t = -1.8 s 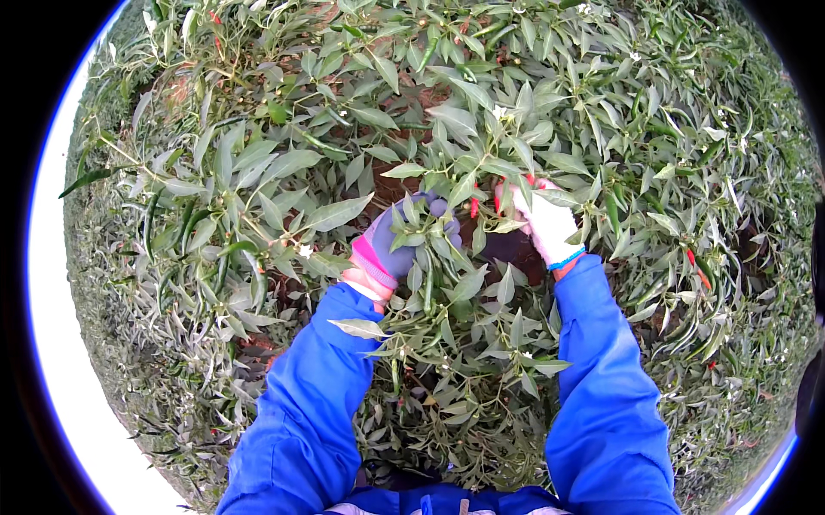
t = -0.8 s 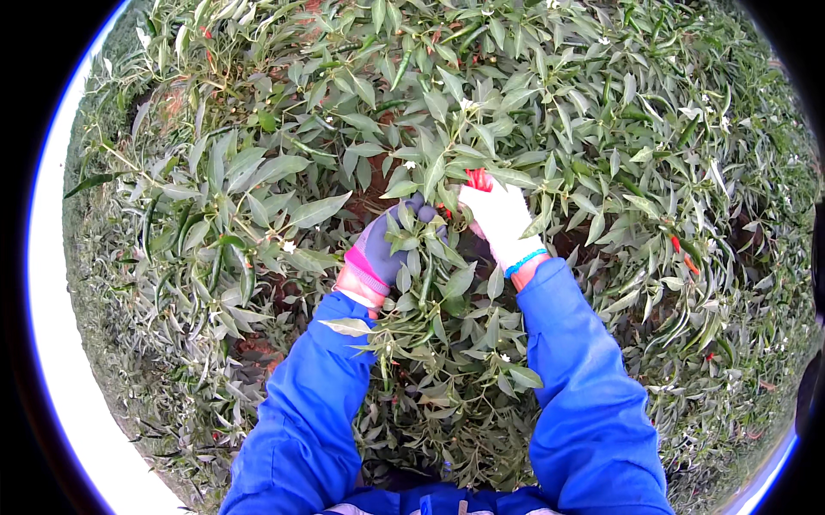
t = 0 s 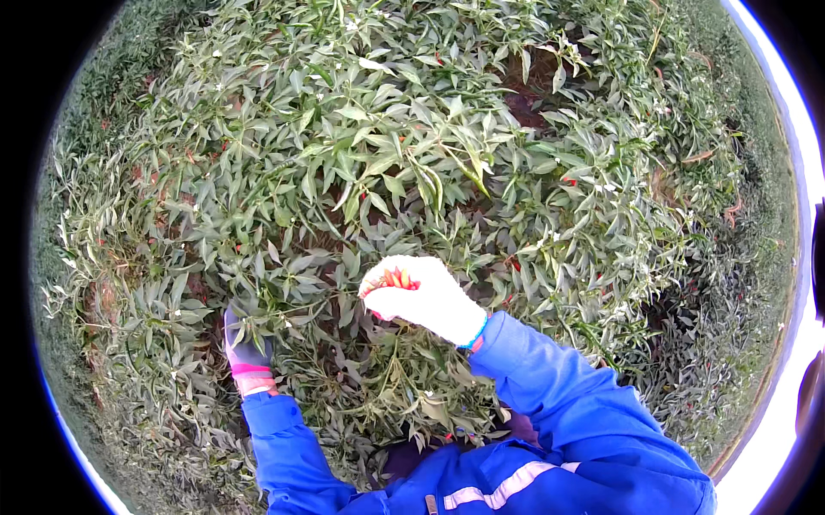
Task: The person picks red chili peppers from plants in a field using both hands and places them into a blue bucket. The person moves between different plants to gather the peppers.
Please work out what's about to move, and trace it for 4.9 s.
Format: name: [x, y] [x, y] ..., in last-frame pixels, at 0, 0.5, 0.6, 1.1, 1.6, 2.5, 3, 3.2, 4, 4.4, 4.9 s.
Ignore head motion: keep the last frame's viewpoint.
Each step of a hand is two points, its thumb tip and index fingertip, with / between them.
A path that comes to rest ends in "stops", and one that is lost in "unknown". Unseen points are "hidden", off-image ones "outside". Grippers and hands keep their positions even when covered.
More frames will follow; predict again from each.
bunch of red chili peppers: [398, 279] [620, 414] [589, 442] hidden hidden hidden hidden hidden hidden hidden hidden
bunch of red chili peppers: hidden [607, 283] [607, 283] [607, 283] [607, 283] [574, 267] [571, 281] [583, 316] hidden hidden [614, 307]
left hand: [243, 311]/[239, 293] [521, 303]/[495, 236] [602, 318]/[576, 266] [653, 336]/[641, 307] [552, 345]/[559, 318] [533, 361]/[541, 331] [514, 365]/[527, 333] [517, 366]/[530, 333] [528, 317]/[538, 281] [477, 335]/[462, 287] [490, 369]/[482, 337]
right hand: [372, 301]/[366, 292] [617, 408]/[615, 405] [588, 435]/[585, 433] [464, 467]/[465, 462] [607, 395]/[606, 385] [580, 260]/[573, 265] [591, 279]/[587, 276] [584, 292]/[578, 288] [564, 276]/[560, 284] [556, 303]/[548, 296] [607, 281]/[596, 295]

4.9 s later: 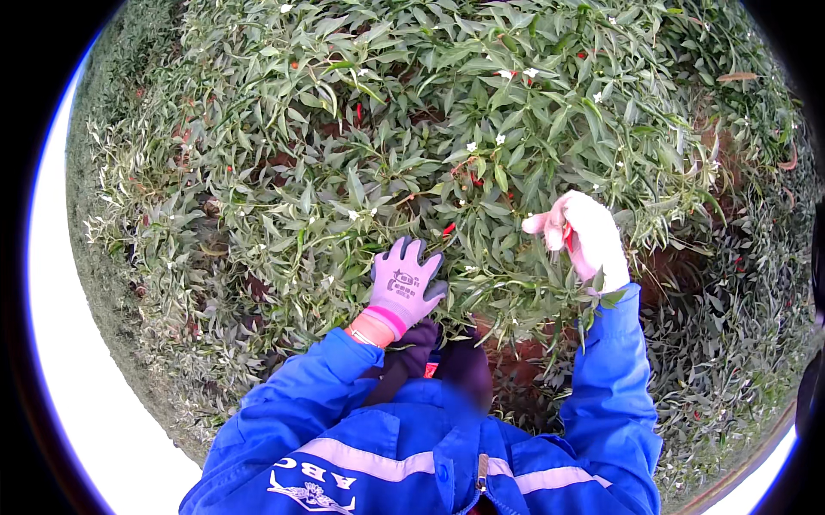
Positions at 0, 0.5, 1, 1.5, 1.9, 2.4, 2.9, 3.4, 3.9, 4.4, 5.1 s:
bunch of red chili peppers: [567, 236] hidden hidden hidden hidden [522, 227] [510, 229] [523, 224] [510, 230] [488, 205] [464, 181]
left hand: [440, 292]/[436, 255] [447, 311]/[442, 278] [448, 310]/[439, 284] [442, 312]/[434, 280] [442, 311]/[435, 281] [438, 308]/[435, 278] [435, 311]/[433, 277] [433, 308]/[430, 278] [435, 302]/[427, 269] [440, 306]/[430, 272] [444, 309]/[435, 276]
right hand: [571, 202]/[557, 219] [456, 239]/[461, 236] [460, 232]/[465, 215] [459, 249]/[456, 235] [521, 207]/[520, 211] [516, 206]/[525, 202] [506, 195]/[508, 194] [530, 197]/[530, 191] [530, 210]/[519, 216] [480, 194]/[495, 200] [461, 185]/[481, 186]

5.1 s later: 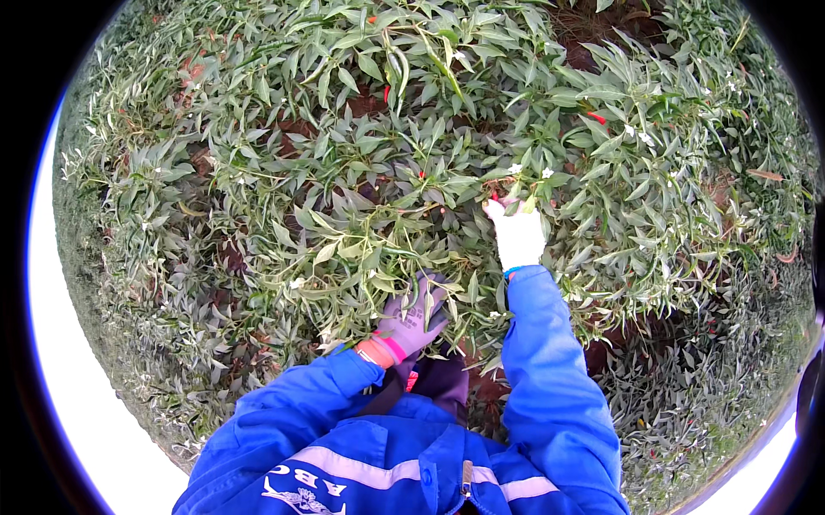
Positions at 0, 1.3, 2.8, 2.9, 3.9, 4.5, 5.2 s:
bunch of red chili peppers: [498, 200] hidden hidden hidden [470, 193] [483, 213] [415, 408]
left hand: [446, 325]/[441, 288] [437, 279]/[435, 234] [425, 229]/[406, 213] [430, 224]/[412, 210] [451, 219]/[439, 206] [446, 210]/[434, 200] [379, 146]/[385, 128]
right hand: [490, 202]/[506, 206] [427, 248]/[425, 233] [439, 240]/[441, 227] [440, 243]/[443, 226] [463, 200]/[469, 197] [486, 211]/[480, 212] [426, 411]/[428, 407]

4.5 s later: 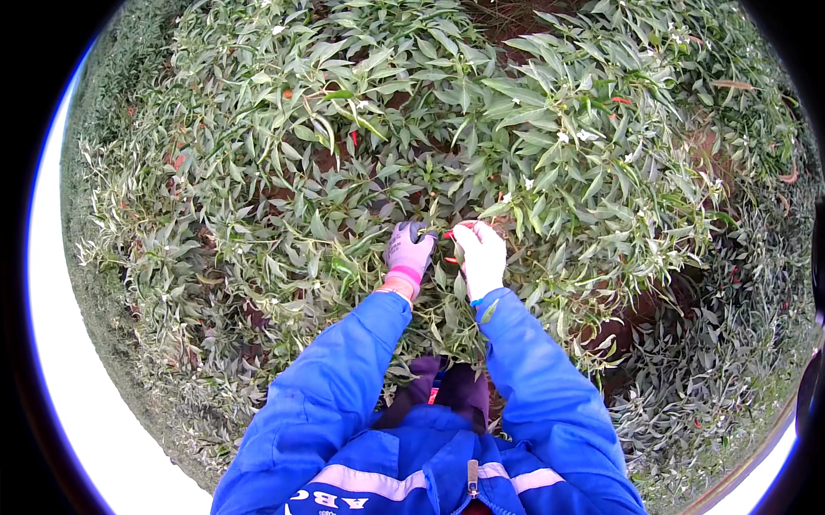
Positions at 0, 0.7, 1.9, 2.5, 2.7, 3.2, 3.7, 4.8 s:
bunch of red chili peppers: [459, 230] [454, 424] hidden hidden hidden hidden hidden hidden
left hand: [431, 235]/[420, 227] [359, 191]/[361, 173] [558, 223]/[571, 183] [510, 265]/[513, 222] [506, 254]/[509, 216] [491, 256]/[488, 220] [547, 260]/[566, 227] [594, 448]/[603, 448]
right hand: [460, 228]/[456, 230] [464, 424]/[466, 421] [599, 106]/[583, 96] [534, 126]/[542, 122] [548, 147]/[552, 139] [552, 190]/[546, 191] [604, 418]/[611, 408] [482, 495]/[478, 493]

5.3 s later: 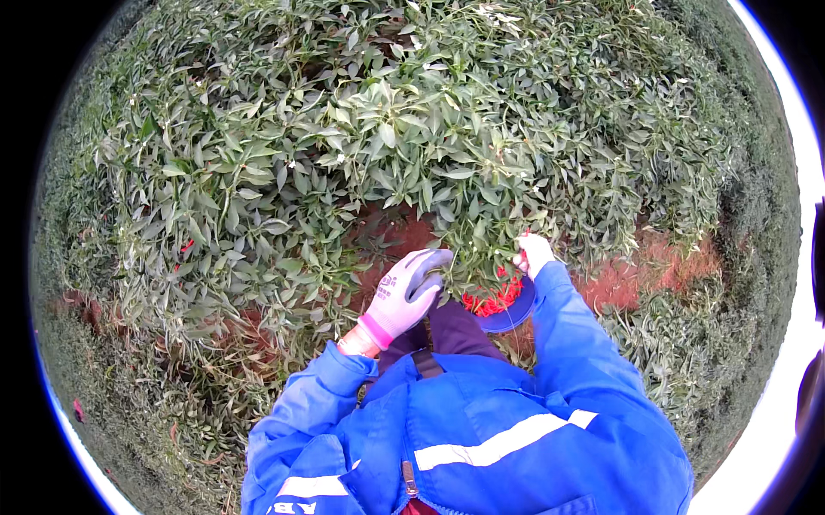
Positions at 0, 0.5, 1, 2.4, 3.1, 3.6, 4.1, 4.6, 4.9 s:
bunch of red chili peppers: [523, 255] [522, 225] [519, 197] hidden [514, 209] [461, 231] [478, 229] [510, 286] hidden
left hand: [437, 281]/[448, 256] [473, 242]/[490, 201] [449, 228]/[459, 175] [448, 227]/[460, 179] [447, 227]/[464, 181] [437, 231]/[477, 220] [426, 234]/[463, 223] [429, 234]/[461, 220] [433, 237]/[462, 218]
right hand: [521, 239]/[516, 240] [438, 253]/[434, 249] [517, 199]/[519, 196] [495, 178]/[489, 179] [522, 206]/[520, 202] [453, 234]/[447, 231] [473, 226]/[469, 221] [512, 278]/[511, 273] [489, 259]/[496, 248]

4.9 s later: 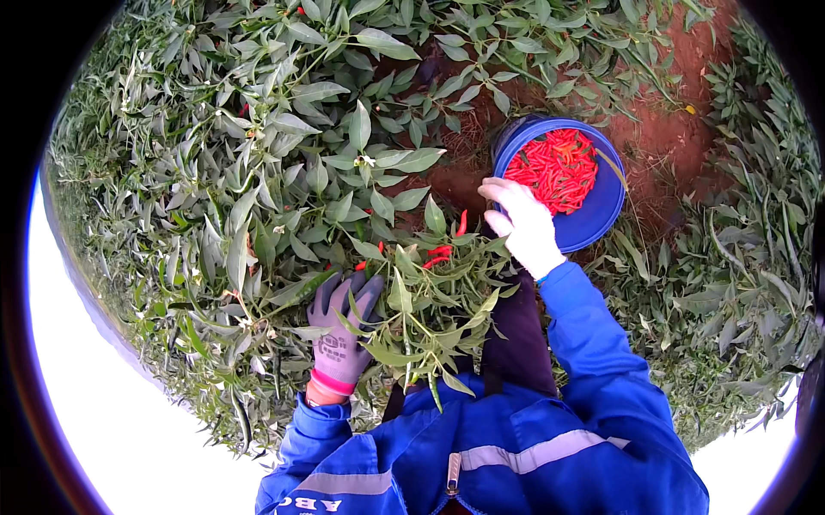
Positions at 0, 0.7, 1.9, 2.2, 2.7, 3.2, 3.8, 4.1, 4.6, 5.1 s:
red chili pepper: [462, 224] hidden [429, 261] [445, 280] hidden hidden hidden hidden hidden hidden
left hand: [381, 324]/[378, 278] [398, 330]/[424, 309] [384, 346]/[406, 316] [380, 347]/[399, 316] [374, 343]/[387, 315] [375, 341]/[388, 314] [375, 343]/[389, 316] [368, 344]/[372, 319] [369, 348]/[371, 318] [373, 339]/[381, 313]
right hand: [492, 216]/[487, 191] [474, 241]/[475, 234] [443, 269]/[442, 254] [436, 269]/[435, 264] [543, 205]/[545, 181] [453, 262]/[449, 257] [446, 267]/[449, 260] [437, 268]/[435, 262] [431, 276]/[432, 268] [473, 225]/[468, 225]

